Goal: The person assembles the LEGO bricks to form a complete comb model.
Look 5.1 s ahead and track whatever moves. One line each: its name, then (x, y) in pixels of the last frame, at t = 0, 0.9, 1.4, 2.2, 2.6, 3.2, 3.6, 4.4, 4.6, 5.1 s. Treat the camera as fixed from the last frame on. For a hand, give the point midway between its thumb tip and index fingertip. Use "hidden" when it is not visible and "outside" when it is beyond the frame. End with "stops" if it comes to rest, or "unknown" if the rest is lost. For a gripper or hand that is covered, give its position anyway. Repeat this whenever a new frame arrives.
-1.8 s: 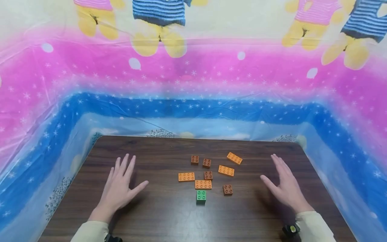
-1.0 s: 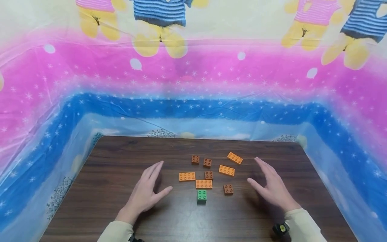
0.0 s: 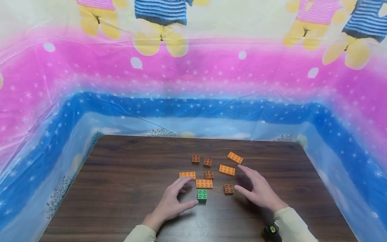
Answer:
brown square LEGO brick: (229, 189) (229, 189) (229, 189) (228, 188) (227, 188) (225, 188) (221, 188) (211, 190) (209, 191) (208, 191)
left hand: (192, 185) (197, 191) stops
right hand: (231, 173) (222, 182) (221, 185) (220, 184) (220, 184) (217, 185) (214, 185) (204, 187) (202, 187) (200, 187)

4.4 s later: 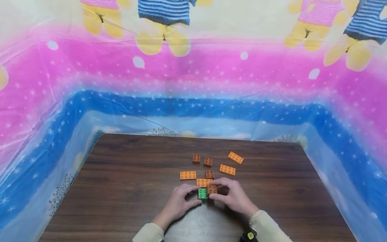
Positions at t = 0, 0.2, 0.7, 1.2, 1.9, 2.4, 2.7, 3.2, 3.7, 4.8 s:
brown square LEGO brick: (212, 190) (210, 190) (208, 190) (207, 190) (204, 191) stops
right hand: (204, 186) (203, 186) (201, 186) (200, 187) (198, 187) stops

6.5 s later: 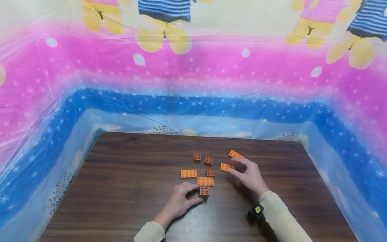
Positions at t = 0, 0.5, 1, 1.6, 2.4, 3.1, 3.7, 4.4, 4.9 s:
flat orange LEGO plate: (228, 167) (228, 167) (228, 167) (228, 168) (228, 169) (229, 169) (229, 170) (224, 171) (219, 175)
right hand: (224, 163) (226, 164) (225, 165) (223, 166) (222, 167) (222, 166) (222, 167) (218, 168) (212, 173)

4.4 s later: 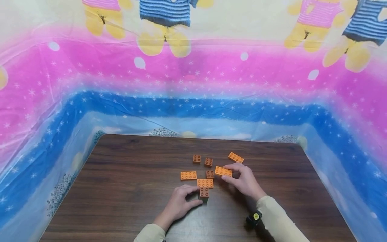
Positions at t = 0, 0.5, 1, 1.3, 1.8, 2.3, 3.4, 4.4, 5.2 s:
flat orange LEGO plate: (224, 172) (219, 176) (214, 182) (213, 184) (212, 186) (210, 190) stops
right hand: (217, 170) (212, 174) (208, 178) (207, 180) (206, 183) (204, 186) stops

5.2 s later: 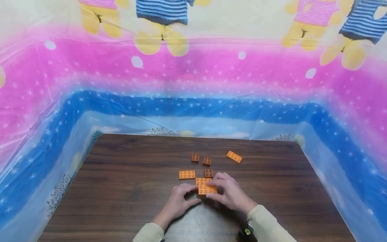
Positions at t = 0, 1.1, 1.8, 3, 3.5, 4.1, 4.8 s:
right hand: (201, 186) (203, 181) (209, 167) (209, 167) (206, 169) stops

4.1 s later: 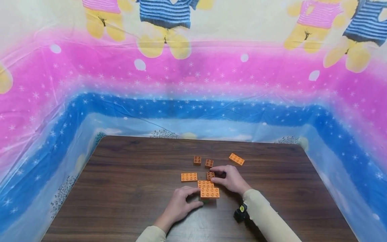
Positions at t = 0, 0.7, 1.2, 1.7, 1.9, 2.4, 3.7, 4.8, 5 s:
brown square LEGO brick: (210, 176) (211, 175) (211, 175) (212, 173) (213, 173) (214, 173) (211, 180) (206, 188) (206, 188)
right hand: (206, 172) (207, 172) (208, 171) (209, 170) (210, 170) (210, 169) (207, 178) (203, 184) (203, 184)

